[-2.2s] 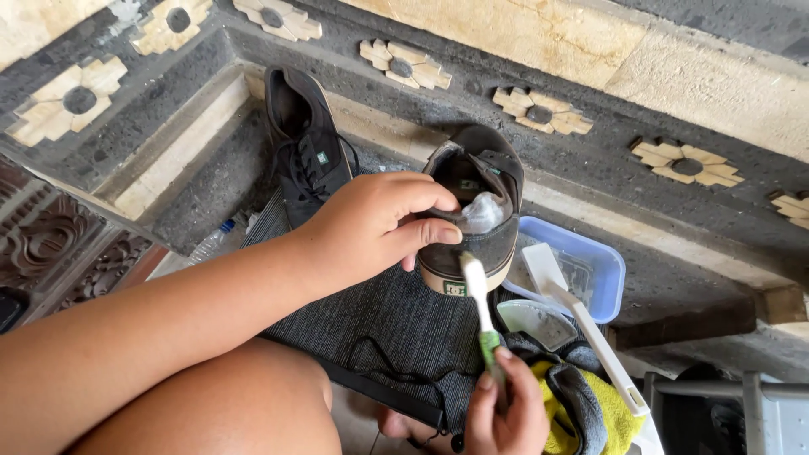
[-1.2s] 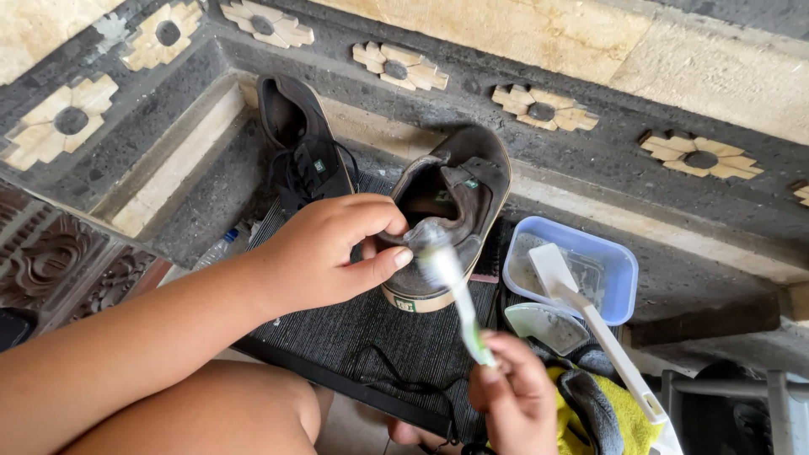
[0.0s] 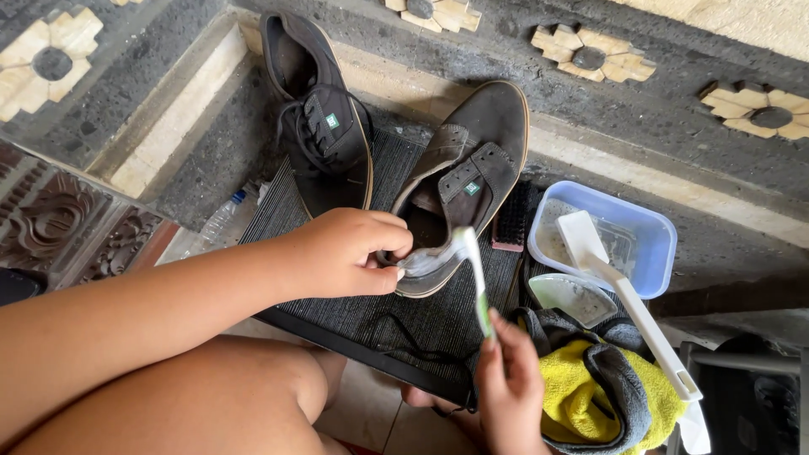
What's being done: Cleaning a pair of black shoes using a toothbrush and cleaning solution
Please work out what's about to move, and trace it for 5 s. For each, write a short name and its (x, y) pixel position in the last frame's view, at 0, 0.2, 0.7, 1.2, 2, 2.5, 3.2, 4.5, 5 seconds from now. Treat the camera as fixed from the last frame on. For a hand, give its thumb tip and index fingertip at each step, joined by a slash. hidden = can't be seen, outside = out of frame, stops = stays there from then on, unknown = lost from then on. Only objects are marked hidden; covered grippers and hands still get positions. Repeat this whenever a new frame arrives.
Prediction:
green and white toothbrush: (482, 303) (474, 312) (514, 277) (508, 274) (569, 257) (557, 251) (517, 235) (488, 229) (467, 265)
left hand: (397, 277)/(385, 269) (401, 277)/(388, 270) (405, 272)/(389, 263) (401, 297)/(396, 287) (492, 232)/(461, 222) (451, 216)/(473, 194) (441, 212)/(461, 171) (439, 208)/(456, 173) (427, 204)/(452, 182)
right hand: (490, 345)/(494, 317) (478, 358)/(486, 327) (520, 320)/(523, 293) (505, 327)/(517, 300) (589, 291)/(583, 264) (574, 303)/(574, 273) (531, 282)/(527, 252) (500, 279)/(496, 262) (480, 299)/(472, 262)

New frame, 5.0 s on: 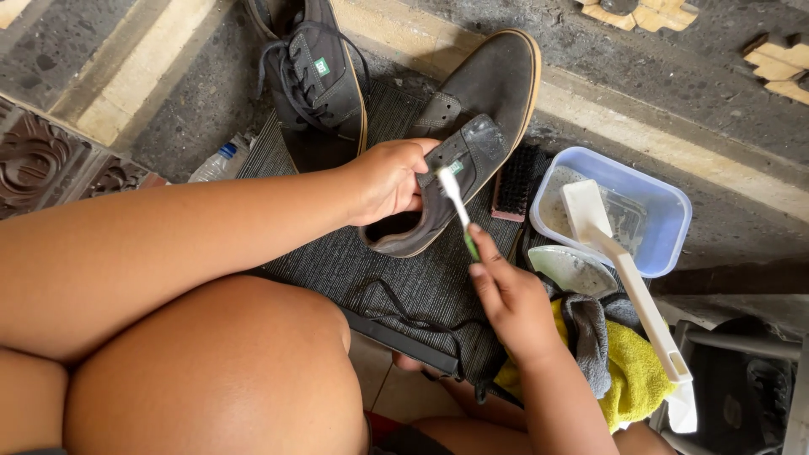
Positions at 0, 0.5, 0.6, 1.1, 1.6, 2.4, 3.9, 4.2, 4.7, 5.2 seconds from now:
green and white toothbrush: (469, 235) (470, 240) (452, 257) (468, 248) (468, 254) (578, 242) (542, 196) (521, 180) (503, 200) (510, 187)
left hand: (430, 167)/(458, 144) (426, 168)/(460, 152) (427, 167)/(459, 148) (423, 162)/(454, 146) (417, 159)/(447, 143) (412, 164)/(453, 148) (445, 169)/(453, 164) (434, 161)/(448, 152) (424, 160)/(450, 143) (419, 162)/(452, 138)
right hand: (480, 272)/(474, 232) (483, 272)/(473, 237) (469, 289)/(455, 253) (479, 282)/(473, 250) (483, 288)/(476, 257) (585, 287)/(593, 246) (557, 246)/(555, 208) (531, 232)/(530, 193) (498, 260)/(506, 219) (498, 238)/(516, 200)

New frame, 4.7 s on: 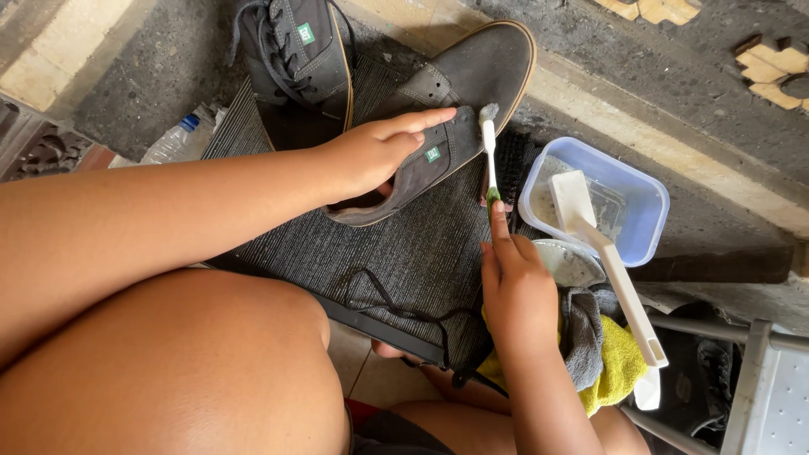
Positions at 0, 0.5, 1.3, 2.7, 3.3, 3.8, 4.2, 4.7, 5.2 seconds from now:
green and white toothbrush: (492, 187) (500, 173) (491, 185) (519, 141) (471, 201) (473, 198) (478, 182) (488, 155) (523, 102)
left hand: (416, 141)/(442, 124) (410, 143)/(445, 120) (411, 142)/(446, 117) (414, 140)/(452, 114) (411, 141)/(446, 116) (413, 140)/(449, 117) (416, 133)/(452, 113) stops
right hand: (485, 248)/(494, 207) (486, 225)/(505, 187) (473, 233)/(496, 199) (505, 204)/(518, 164) (451, 253)/(472, 213) (449, 253)/(470, 214) (452, 239)/(479, 196) (470, 218)/(493, 171) (507, 175)/(531, 113)

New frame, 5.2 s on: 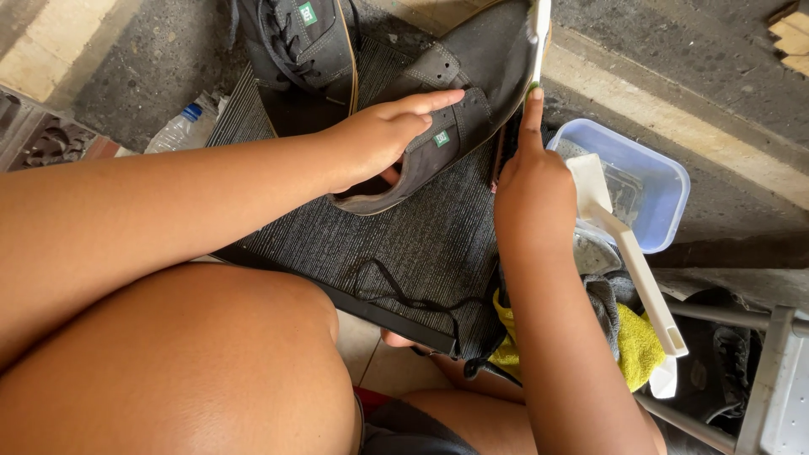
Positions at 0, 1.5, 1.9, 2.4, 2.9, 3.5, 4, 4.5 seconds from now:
green and white toothbrush: (535, 81) (490, 150) (495, 153) (583, 174) (570, 224) (568, 185) (574, 202) (557, 198)
left hand: (419, 118)/(463, 95) (426, 135)/(457, 106) (422, 130)/(455, 100) (419, 123)/(456, 95) stops
right hand: (517, 159)/(542, 93) (484, 216)/(491, 160) (496, 214)/(497, 164) (570, 225)/(585, 185) (579, 254)/(573, 219) (571, 213)/(574, 187) (584, 229)/(577, 199) (551, 237)/(567, 199)

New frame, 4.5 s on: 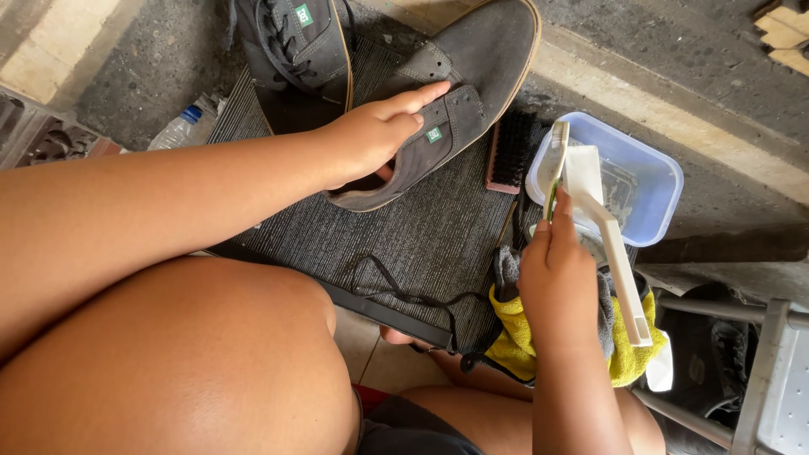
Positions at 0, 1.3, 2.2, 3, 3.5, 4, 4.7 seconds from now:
green and white toothbrush: (551, 192) (443, 221) (419, 248) (430, 237) (443, 178) (444, 184) (431, 192)
left hand: (415, 117)/(445, 81) (412, 128)/(433, 106) (413, 123)/(433, 104) (417, 126)/(436, 106) (407, 94)/(440, 116) (411, 103)/(434, 120) (419, 109)/(430, 118)
right hand: (545, 230)/(560, 193) (456, 260)/(453, 222) (448, 280)/(432, 247) (459, 268)/(442, 235) (478, 208)/(457, 178) (453, 207)/(462, 179) (433, 238)/(435, 200)

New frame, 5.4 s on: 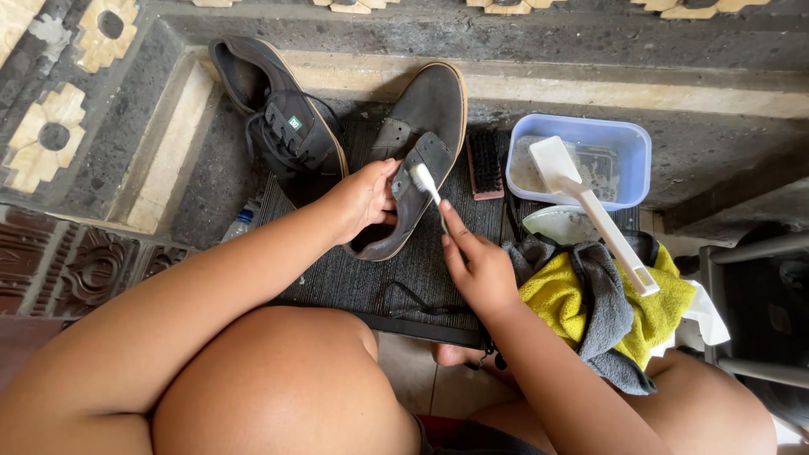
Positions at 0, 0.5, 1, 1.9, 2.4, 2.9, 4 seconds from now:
green and white toothbrush: (440, 207) (438, 206) (447, 184) (453, 204) (436, 167) (452, 199) (444, 214)
left hand: (396, 161)/(418, 163) (401, 165)/(420, 172) (407, 169)/(414, 159) stops
right hand: (449, 242)/(443, 204) (446, 241)/(440, 202) (450, 219)/(447, 182) (455, 247)/(457, 207) (450, 208)/(440, 169) (460, 243)/(455, 204) (437, 259)/(448, 222)

